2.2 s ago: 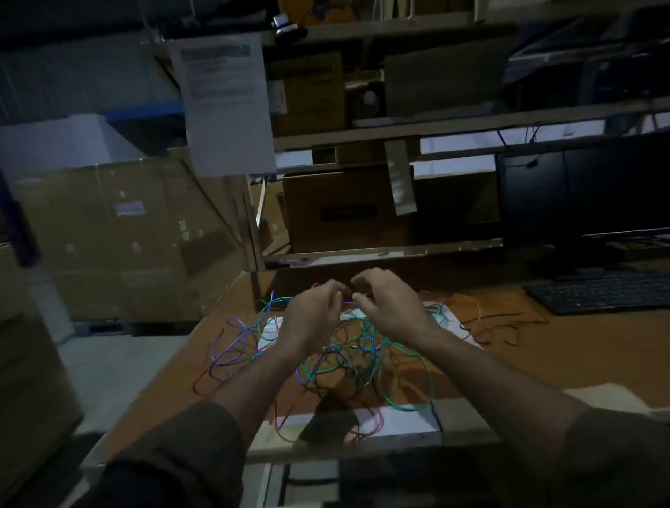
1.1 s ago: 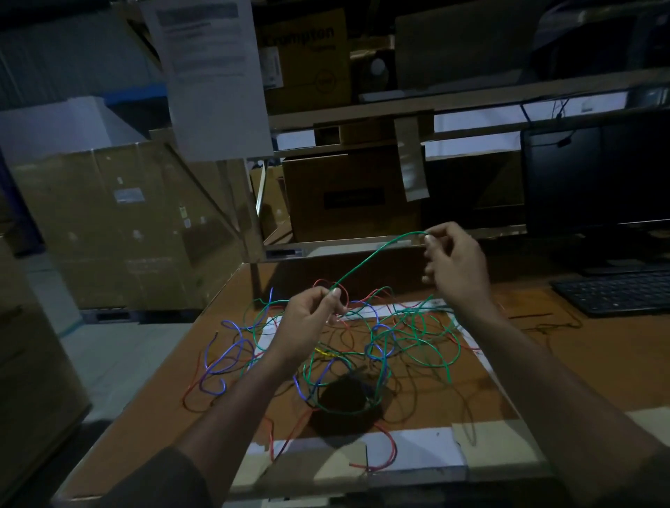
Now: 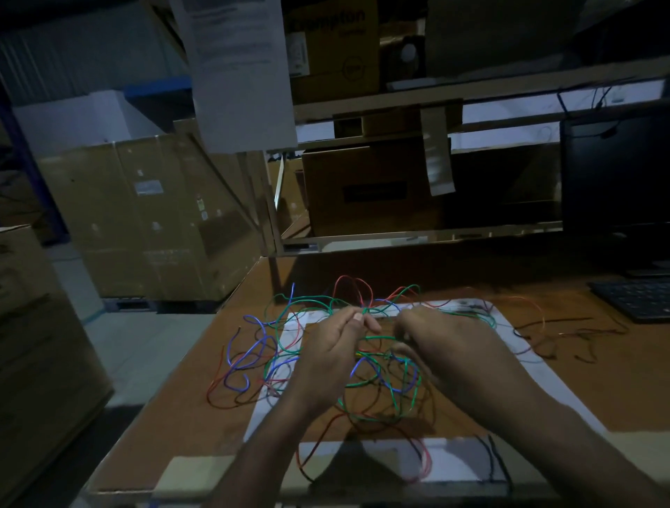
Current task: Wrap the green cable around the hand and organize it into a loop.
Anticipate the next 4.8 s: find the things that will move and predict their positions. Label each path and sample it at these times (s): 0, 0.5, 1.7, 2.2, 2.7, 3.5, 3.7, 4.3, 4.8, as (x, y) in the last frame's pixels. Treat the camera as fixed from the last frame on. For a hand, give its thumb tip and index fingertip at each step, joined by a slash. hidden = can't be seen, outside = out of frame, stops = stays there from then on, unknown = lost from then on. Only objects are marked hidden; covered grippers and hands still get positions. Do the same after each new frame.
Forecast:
green cable: (377, 339) (380, 334) (374, 342) (336, 330) (331, 340) (326, 333) (323, 342) (367, 338) (323, 326)
left hand: (357, 308)/(379, 326) (342, 318)/(346, 343) (355, 330)/(384, 340) (273, 295)/(279, 295) (299, 303)/(325, 305) (277, 305)/(281, 309) (273, 296)/(284, 292) (361, 328)/(375, 354) (279, 292)/(281, 291)
right hand: (391, 344)/(393, 333) (433, 294)/(437, 306) (384, 321)/(404, 321) (389, 342)/(397, 351) (362, 386)/(358, 375) (414, 322)/(418, 322) (405, 363)/(393, 354) (383, 328)/(396, 321) (413, 323)/(424, 335)

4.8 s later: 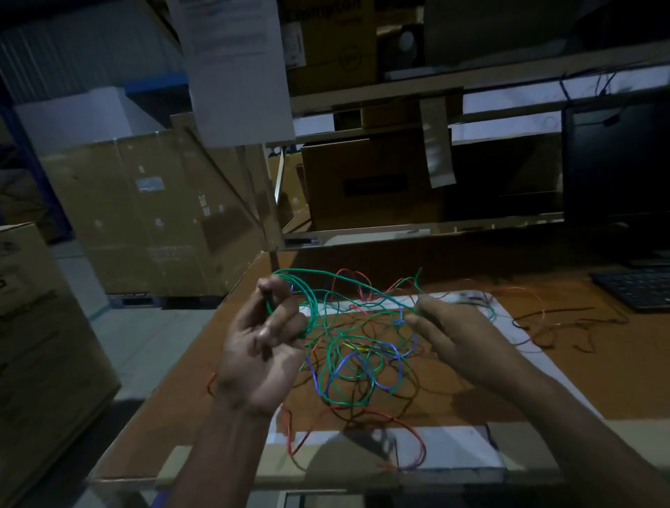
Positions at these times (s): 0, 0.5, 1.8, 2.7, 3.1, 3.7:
green cable: (319, 316) (329, 330) (313, 313) (329, 309) (317, 314) (372, 319)
left hand: (275, 283)/(276, 282) (306, 275)/(325, 285) (269, 265)/(283, 256) (285, 275)/(290, 274) (285, 268)/(304, 273) (360, 302)/(375, 330)
right hand: (409, 313)/(421, 325) (373, 361)/(356, 352) (396, 350)/(378, 340) (403, 300)/(414, 306) (383, 353)/(380, 354) (385, 301)/(387, 303)

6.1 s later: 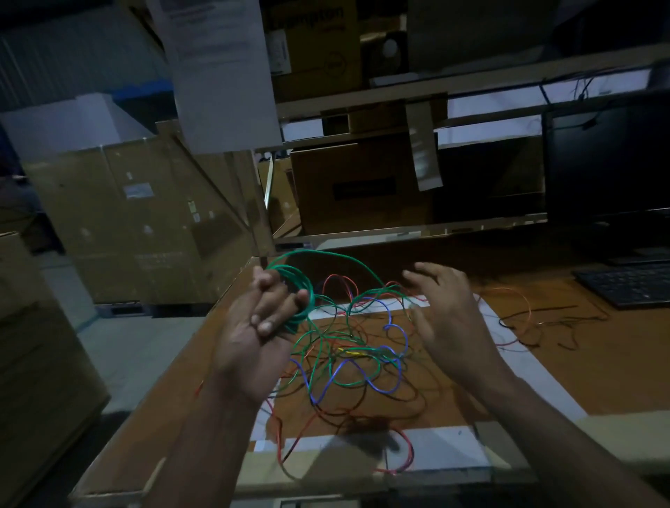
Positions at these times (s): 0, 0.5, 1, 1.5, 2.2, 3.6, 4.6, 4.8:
green cable: (312, 302) (318, 318) (290, 311) (295, 315) (316, 300) (343, 310) (280, 297) (275, 295)
left hand: (262, 270)/(268, 282) (269, 276)/(283, 289) (251, 279)/(256, 270) (274, 274)/(297, 264) (276, 267)/(285, 284) (346, 299)/(359, 332) (236, 264)/(239, 264) (231, 256)/(243, 256)
right hand: (413, 307)/(409, 268) (381, 318)/(393, 334) (390, 301)/(401, 316) (363, 360)/(364, 357) (364, 314)/(378, 316) (369, 280)/(374, 285) (405, 275)/(393, 278) (381, 330)/(368, 321)

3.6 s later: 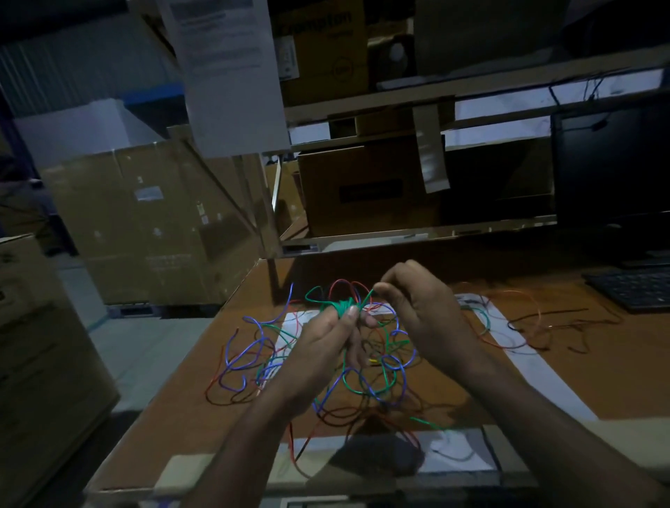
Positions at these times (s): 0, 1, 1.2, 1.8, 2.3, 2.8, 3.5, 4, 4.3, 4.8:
green cable: (351, 312) (289, 299) (284, 297) (355, 311) (320, 290) (309, 292) (291, 280) (330, 271) (336, 269) (328, 262)
left hand: (354, 301)/(367, 334) (246, 266)/(249, 265) (241, 257)/(253, 258) (349, 296)/(366, 325) (277, 254)/(280, 273) (271, 268)/(279, 286) (244, 249)/(255, 266) (310, 252)/(323, 278) (325, 249)/(339, 271) (316, 240)/(333, 258)
right hand: (377, 282)/(382, 288) (412, 277)/(401, 280) (389, 332)/(375, 323) (377, 292)/(376, 291) (389, 313)/(391, 303) (416, 278)/(410, 282) (436, 280)/(425, 269) (416, 258)/(405, 247) (378, 301)/(359, 252) (379, 303)/(356, 241)

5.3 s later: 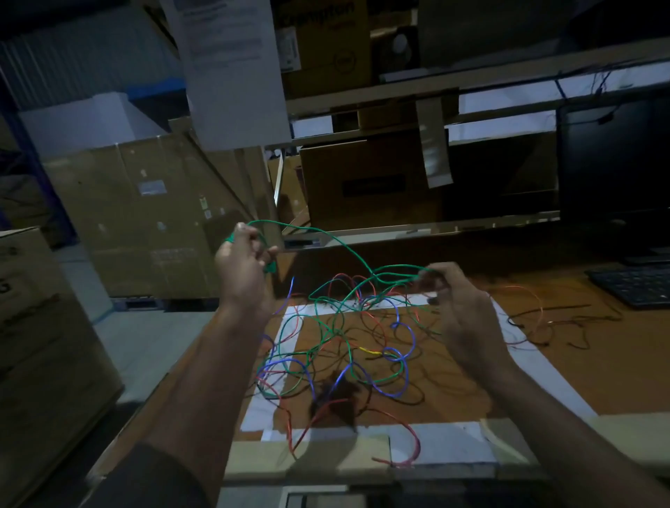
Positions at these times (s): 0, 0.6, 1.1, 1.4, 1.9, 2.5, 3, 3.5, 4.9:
green cable: (314, 267) (295, 254) (330, 283) (309, 286) (273, 279) (339, 290) (335, 290) (257, 256) (269, 291)
left hand: (244, 223)/(256, 234) (255, 207)/(268, 225) (302, 244)/(316, 261) (272, 255)/(274, 263) (241, 243)/(255, 245) (337, 276)/(358, 294) (322, 275)/(338, 279) (214, 223)/(216, 220) (233, 258)/(240, 251)
right hand: (441, 281)/(420, 270) (431, 289)/(456, 311) (358, 314)/(359, 297) (377, 332)/(376, 332) (374, 329)/(367, 343) (378, 257)/(392, 275) (368, 269)/(378, 281) (372, 309)/(375, 308) (370, 330)/(375, 326)

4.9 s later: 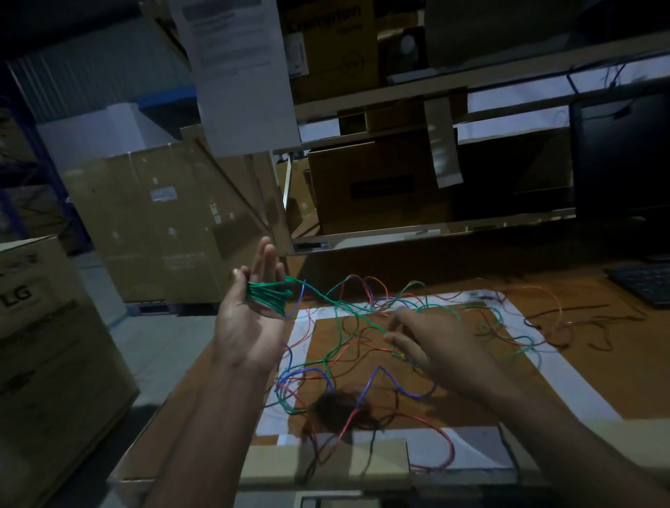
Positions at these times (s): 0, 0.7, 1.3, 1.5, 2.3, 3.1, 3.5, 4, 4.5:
green cable: (283, 295) (353, 300) (288, 298) (304, 292) (305, 281) (337, 296) (305, 292) (335, 307) (319, 278)
left hand: (246, 262)/(253, 255) (335, 280)/(354, 302) (256, 259)/(276, 261) (315, 279)/(345, 292) (267, 256)/(285, 263) (332, 285)/(350, 295) (276, 263)/(287, 268) (358, 302)/(365, 331) (317, 267)/(326, 281)
right hand: (384, 333)/(389, 328) (380, 260)/(394, 280) (350, 353)/(357, 349) (343, 336)/(340, 334) (383, 308)/(383, 324) (413, 282)/(391, 286) (385, 311)/(387, 310) (373, 304)/(369, 299) (397, 335)/(396, 326)

